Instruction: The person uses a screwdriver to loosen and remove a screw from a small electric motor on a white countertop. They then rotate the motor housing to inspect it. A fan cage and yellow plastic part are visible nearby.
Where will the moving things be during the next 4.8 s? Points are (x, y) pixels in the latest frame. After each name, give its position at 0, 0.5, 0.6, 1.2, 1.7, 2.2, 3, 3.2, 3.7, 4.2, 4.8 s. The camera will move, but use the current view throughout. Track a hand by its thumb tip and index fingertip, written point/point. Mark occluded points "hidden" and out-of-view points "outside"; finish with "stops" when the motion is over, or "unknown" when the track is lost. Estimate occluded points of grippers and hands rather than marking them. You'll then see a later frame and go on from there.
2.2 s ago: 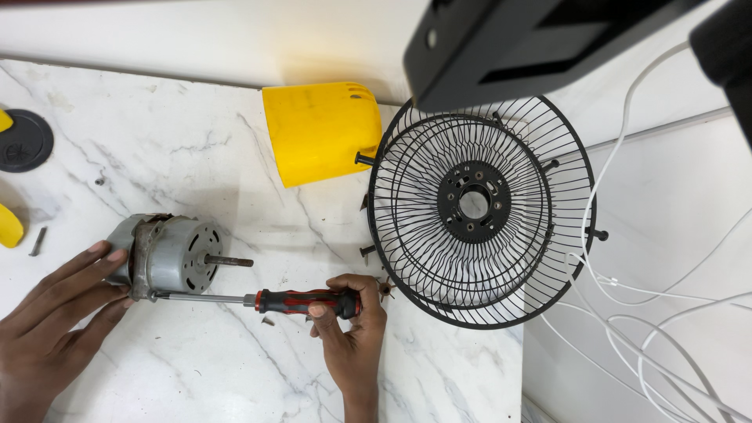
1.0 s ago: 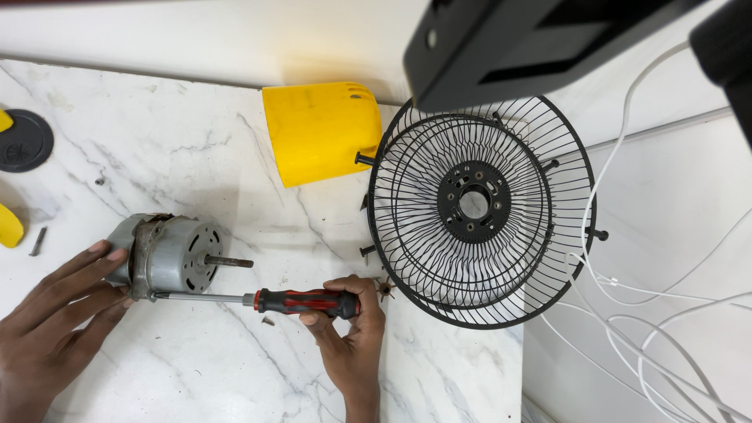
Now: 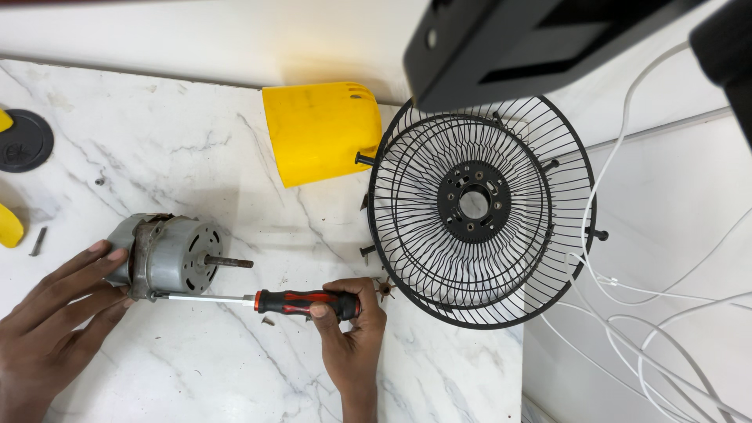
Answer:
right hand: (309, 295)/(327, 286) (307, 307)/(323, 295) (308, 323)/(326, 301) (307, 313)/(325, 294) (307, 331)/(328, 305) (313, 328)/(326, 306) (315, 321)/(332, 301) (330, 285)/(330, 279) (324, 289)/(321, 287) (316, 314)/(324, 298) (311, 317)/(323, 299)

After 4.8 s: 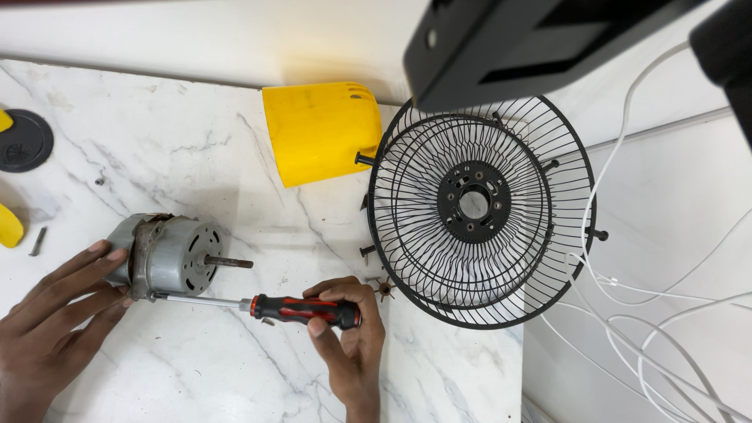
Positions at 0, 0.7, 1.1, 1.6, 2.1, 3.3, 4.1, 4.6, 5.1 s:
right hand: (311, 317)/(324, 299) (313, 315)/(322, 303) (308, 309)/(320, 298) (302, 334)/(316, 322) (308, 312)/(324, 297) (309, 327)/(326, 303) (306, 308)/(319, 299) (318, 301)/(314, 306) (307, 309)/(320, 290)

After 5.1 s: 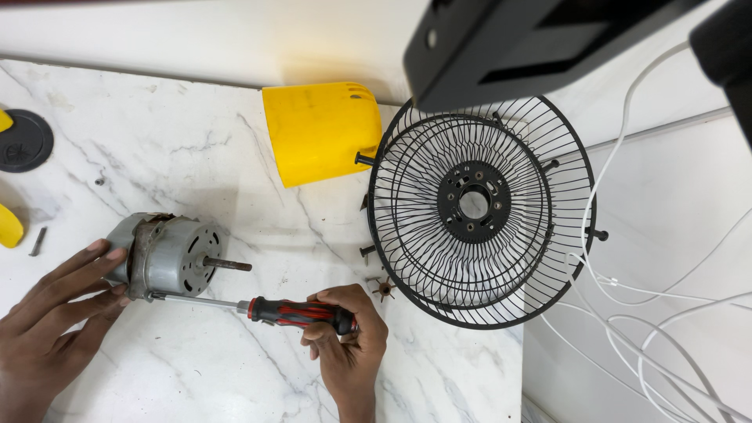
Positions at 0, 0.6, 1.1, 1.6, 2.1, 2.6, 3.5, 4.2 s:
right hand: (306, 309)/(320, 290) (303, 331)/(325, 301) (305, 325)/(325, 302) (305, 318)/(326, 300) (300, 306)/(322, 291) (302, 305)/(322, 292) (305, 309)/(326, 290) (308, 302)/(327, 289)

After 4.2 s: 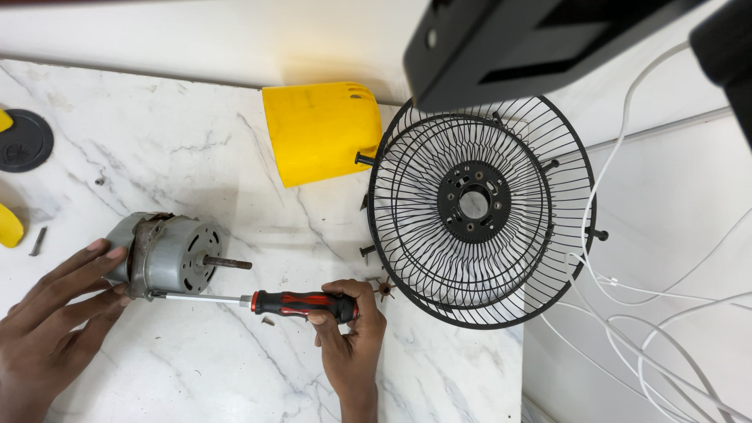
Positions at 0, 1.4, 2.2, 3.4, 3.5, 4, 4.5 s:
right hand: (308, 301)/(327, 289) (298, 305)/(322, 292) (301, 321)/(323, 299) (317, 298)/(319, 298) (310, 330)/(319, 311) (306, 328)/(326, 305) (309, 312)/(322, 295)

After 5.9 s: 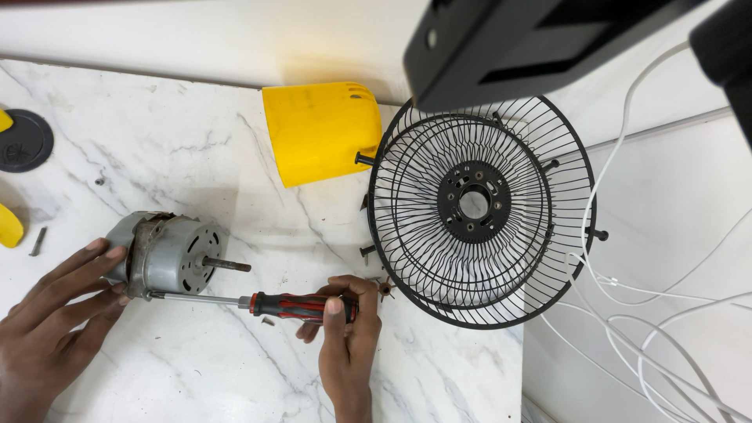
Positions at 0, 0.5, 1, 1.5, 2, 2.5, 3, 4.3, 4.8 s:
right hand: (333, 289)/(330, 282) (329, 288)/(327, 279) (325, 294)/(330, 286) (314, 301)/(321, 287) (312, 306)/(323, 294) (304, 334)/(322, 332) (302, 319)/(313, 308) (296, 325)/(310, 309) (293, 321)/(308, 306)

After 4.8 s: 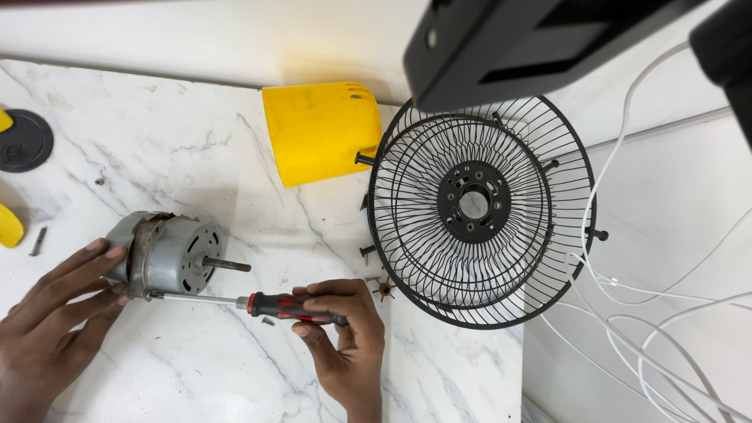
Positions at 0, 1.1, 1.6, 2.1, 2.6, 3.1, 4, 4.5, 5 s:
right hand: (293, 321)/(308, 306) (311, 291)/(310, 295) (298, 303)/(309, 297) (293, 320)/(307, 301) (301, 301)/(306, 293) (315, 288)/(312, 292) (299, 305)/(313, 297) (302, 298)/(305, 290) (301, 300)/(304, 296)

